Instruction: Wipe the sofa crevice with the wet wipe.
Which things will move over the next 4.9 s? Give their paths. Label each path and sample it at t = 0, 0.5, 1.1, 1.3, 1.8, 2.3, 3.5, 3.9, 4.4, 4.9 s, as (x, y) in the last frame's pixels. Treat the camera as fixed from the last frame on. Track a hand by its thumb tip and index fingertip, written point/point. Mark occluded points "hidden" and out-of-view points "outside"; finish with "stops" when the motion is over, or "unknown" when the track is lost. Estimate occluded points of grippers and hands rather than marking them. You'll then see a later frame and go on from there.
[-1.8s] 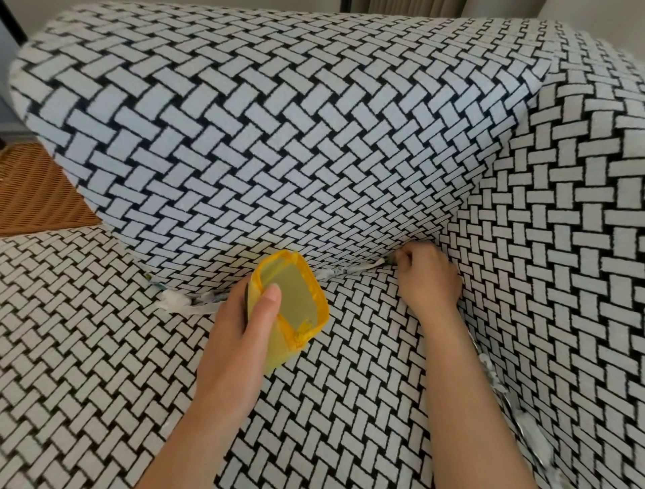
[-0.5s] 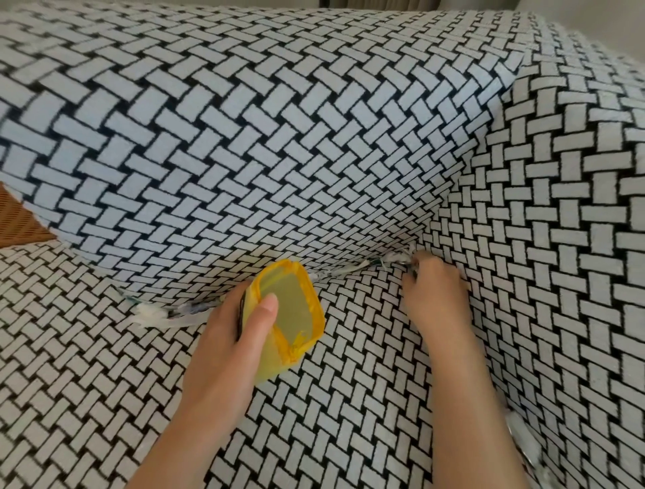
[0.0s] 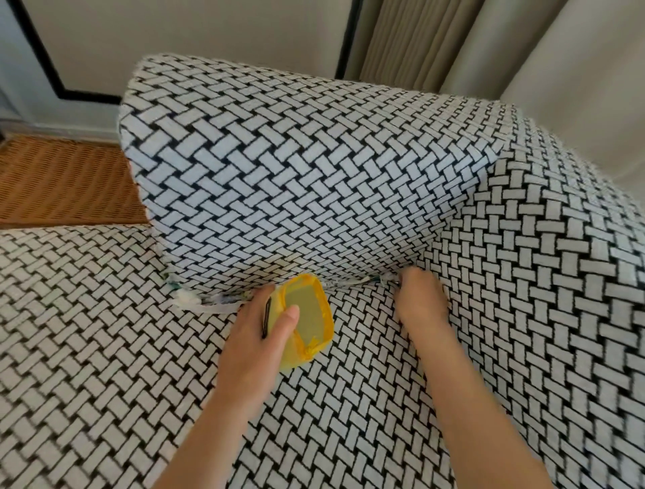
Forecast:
yellow mesh pouch with black label: (299, 320) (309, 360) (329, 415) (341, 405) (345, 381) (343, 376) (348, 382) stops
silver coin: hidden (395, 292) (349, 399) (357, 390) hidden hidden hidden hidden hidden hidden
left hand: (292, 309)/(279, 276) (304, 354)/(294, 315) (340, 426)/(307, 363) (390, 480)/(296, 346) (380, 447)/(307, 331) (378, 440)/(307, 337) (373, 446)/(316, 345) stops
right hand: (410, 286)/(405, 285) (393, 286)/(396, 299) (348, 392)/(348, 411) (363, 385)/(362, 402) (435, 334)/(419, 327) (426, 310)/(423, 299) (432, 347)/(435, 330) (435, 334)/(427, 323) (430, 328)/(422, 315) (424, 332)/(419, 318)

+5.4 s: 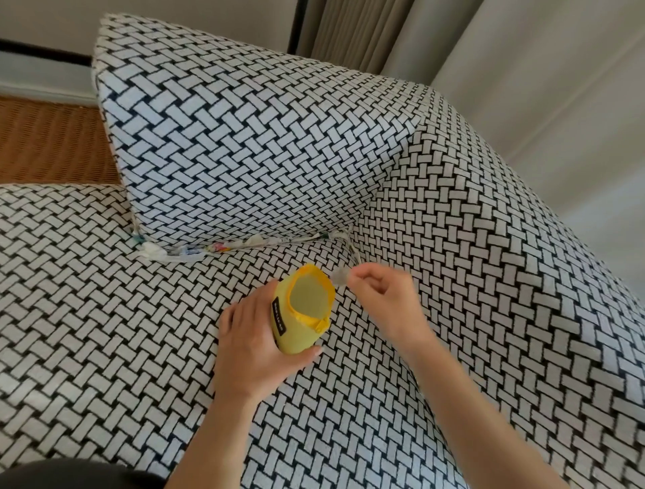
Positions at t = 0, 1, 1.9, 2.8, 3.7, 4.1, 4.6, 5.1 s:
yellow mesh pouch with black label: (302, 309) (301, 309) (302, 310) (300, 311) (324, 400) stops
left hand: (321, 349)/(277, 285) (320, 348)/(276, 285) (320, 349)/(276, 284) (322, 354)/(277, 286) (362, 461)/(295, 366) (349, 444)/(296, 363) stops
right hand: (342, 273)/(335, 279) (372, 293)/(371, 289) (355, 286)/(348, 299) (379, 308)/(381, 312) (377, 373)/(360, 362) (382, 335)/(388, 323) (380, 333)/(385, 324) (379, 335)/(378, 334)

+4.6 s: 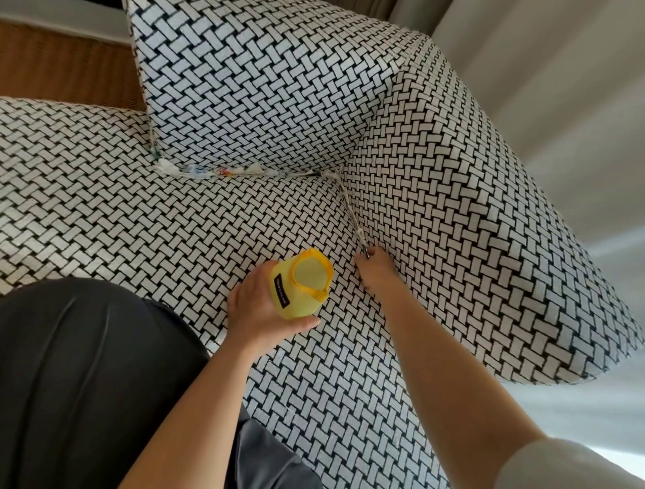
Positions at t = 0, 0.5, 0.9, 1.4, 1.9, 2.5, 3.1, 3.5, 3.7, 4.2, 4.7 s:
yellow mesh pouch with black label: (300, 284) (300, 284) (301, 284) (301, 285) (301, 285) (295, 297) (303, 298) stops
left hand: (317, 317)/(279, 258) (316, 317)/(279, 259) (316, 318)/(279, 260) (317, 318)/(280, 259) (317, 319)/(282, 260) (316, 329)/(289, 268) (322, 336)/(287, 272) (318, 331)/(289, 276) stops
right hand: (356, 254)/(363, 251) (355, 255)/(356, 258) (368, 255)/(368, 258) (364, 252)/(368, 252) (370, 249)/(368, 256) (314, 282)/(307, 300) (372, 271)/(374, 267) (376, 271)/(375, 265) (377, 270)/(379, 265) (380, 268)/(380, 269) (377, 270)/(378, 271)

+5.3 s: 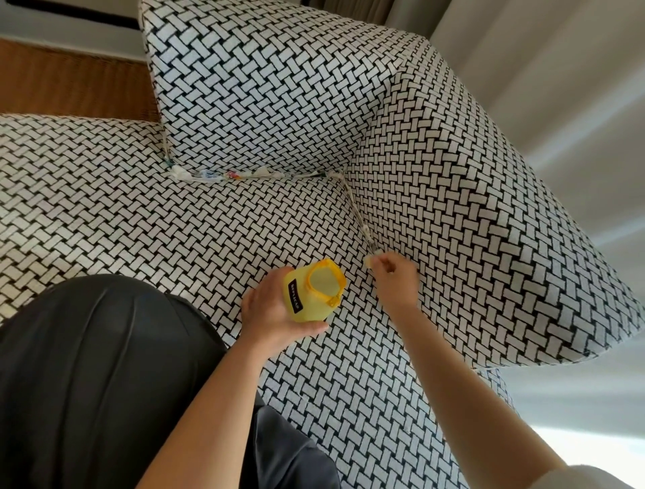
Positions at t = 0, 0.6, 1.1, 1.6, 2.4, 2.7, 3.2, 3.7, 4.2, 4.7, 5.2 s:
yellow mesh pouch with black label: (313, 290) (316, 304) (316, 303) (318, 302) (323, 320) (320, 318) (320, 319) (320, 318) (315, 320) (319, 321) (319, 324)
left hand: (327, 323)/(295, 268) (332, 339)/(302, 283) (334, 338)/(304, 293) (332, 332)/(303, 283) (338, 360)/(310, 303) (334, 356)/(311, 303) (331, 351)/(308, 302) (331, 354)/(307, 303) (339, 358)/(309, 301) (333, 360)/(309, 303) (333, 361)/(307, 307)
right hand: (373, 257)/(368, 265) (378, 307)/(379, 299) (390, 288)/(386, 289) (387, 288)/(384, 281) (384, 319)/(372, 312) (395, 321)/(401, 304) (394, 309)/(395, 306) (398, 309)/(403, 304) (341, 301)/(334, 307) (402, 345)/(414, 327) (400, 332)/(407, 321)

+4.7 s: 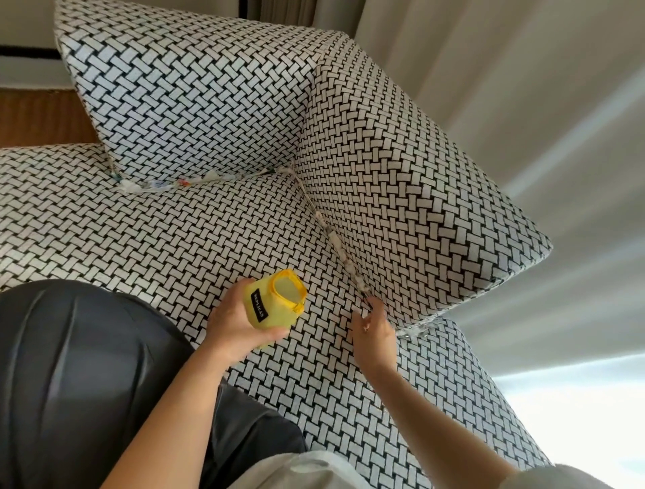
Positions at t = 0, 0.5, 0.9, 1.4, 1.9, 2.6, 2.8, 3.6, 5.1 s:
yellow mesh pouch with black label: (274, 300) (274, 302) (274, 304) (276, 306) (273, 307) (295, 324) (293, 322) (288, 323) (289, 328)
left hand: (290, 333)/(263, 286) (290, 334)/(262, 290) (290, 335)/(261, 286) (289, 338)/(260, 287) (293, 339)/(259, 284) (314, 361)/(287, 276) (311, 357)/(283, 279) (308, 359)/(283, 293) (308, 359)/(285, 301)
right hand: (358, 312)/(368, 295) (358, 302)/(365, 292) (359, 302)/(361, 295) (361, 296)/(357, 301) (301, 287)/(290, 304) (356, 318)/(350, 313) (377, 316)/(376, 313) (312, 306)/(311, 315) (381, 322)/(380, 327)

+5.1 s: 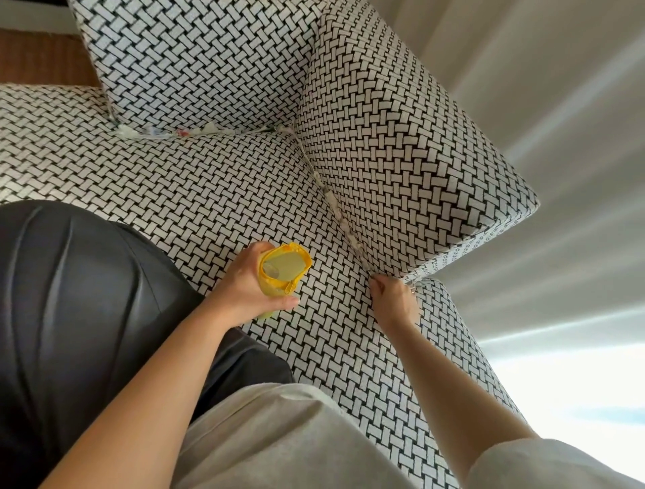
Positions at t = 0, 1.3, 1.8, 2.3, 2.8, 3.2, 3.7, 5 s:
right hand: (371, 279)/(370, 284) (394, 299)/(393, 308) (387, 292)/(391, 292) (382, 288)/(385, 297) (316, 251)/(309, 258) (394, 302)/(403, 297) (392, 295)/(398, 293) (311, 257)/(302, 262)

